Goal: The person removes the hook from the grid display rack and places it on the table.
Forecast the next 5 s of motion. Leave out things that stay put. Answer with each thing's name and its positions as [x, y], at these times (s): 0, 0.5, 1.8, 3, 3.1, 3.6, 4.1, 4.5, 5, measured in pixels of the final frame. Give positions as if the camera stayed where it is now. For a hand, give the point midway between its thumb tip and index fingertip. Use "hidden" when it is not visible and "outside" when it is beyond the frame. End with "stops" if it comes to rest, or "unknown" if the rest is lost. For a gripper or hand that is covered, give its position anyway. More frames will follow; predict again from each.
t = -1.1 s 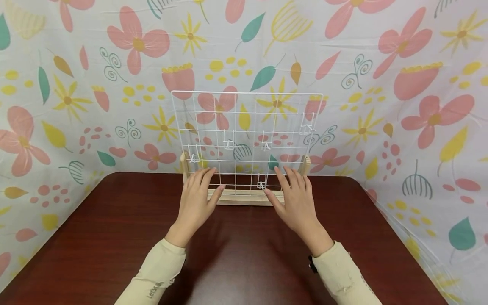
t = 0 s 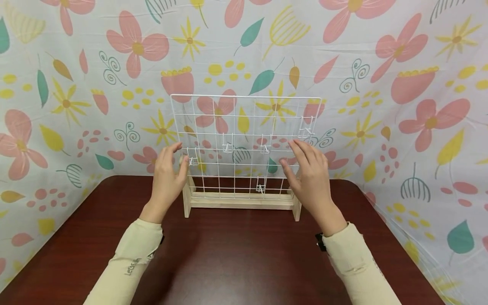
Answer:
white metal hook: [307, 129] [307, 129] [307, 129] [309, 126] [309, 126] [309, 123] [308, 126] [307, 135] [305, 145]
right hand: [293, 153] [311, 139] [317, 131] [316, 129] [317, 129] [317, 126] [316, 130] [315, 139] [314, 149]

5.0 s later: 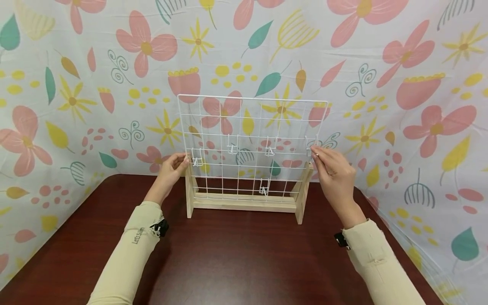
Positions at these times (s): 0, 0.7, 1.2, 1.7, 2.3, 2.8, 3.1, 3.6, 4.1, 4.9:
white metal hook: [311, 147] [307, 159] [302, 167] [298, 173] [294, 182] [291, 189] [289, 193] [288, 200] [287, 206] [285, 217]
right hand: [320, 152] [315, 165] [311, 175] [307, 183] [302, 192] [300, 199] [300, 204] [298, 210] [298, 215] [295, 225]

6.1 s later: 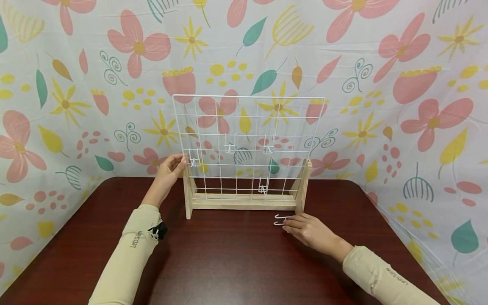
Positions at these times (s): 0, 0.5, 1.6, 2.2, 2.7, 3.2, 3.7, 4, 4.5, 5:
right hand: [295, 229] [293, 231] [293, 235] [293, 236] [292, 236] [291, 237] [293, 230] [292, 224] [290, 214] [285, 207]

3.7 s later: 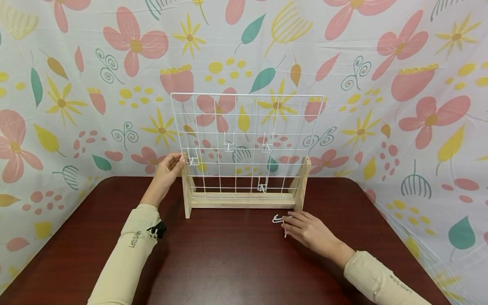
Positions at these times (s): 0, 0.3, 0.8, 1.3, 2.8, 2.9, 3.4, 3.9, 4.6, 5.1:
right hand: [292, 228] [292, 222] [290, 213] [285, 205] [270, 190] [270, 189] [269, 190] [267, 188] [269, 191] [272, 194]

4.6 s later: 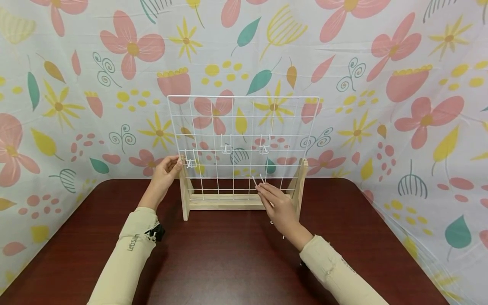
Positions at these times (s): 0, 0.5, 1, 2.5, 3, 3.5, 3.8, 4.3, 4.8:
white metal hook: [260, 185] [262, 187] [266, 189] [262, 200] [261, 204] [258, 209] [257, 212] [258, 217] [258, 218]
right hand: [266, 192] [269, 195] [272, 198] [269, 212] [269, 216] [266, 220] [266, 224] [267, 228] [266, 229]

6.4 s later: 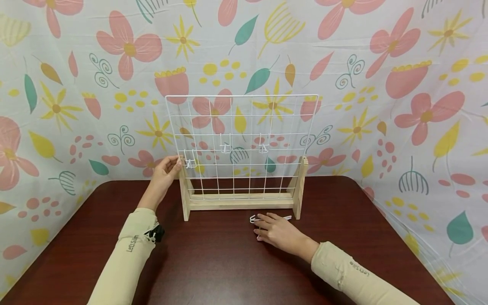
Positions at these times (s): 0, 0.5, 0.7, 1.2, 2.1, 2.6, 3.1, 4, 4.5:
right hand: [264, 236] [265, 233] [267, 230] [267, 227] [265, 235] [266, 234] [266, 232] [263, 231] [265, 219]

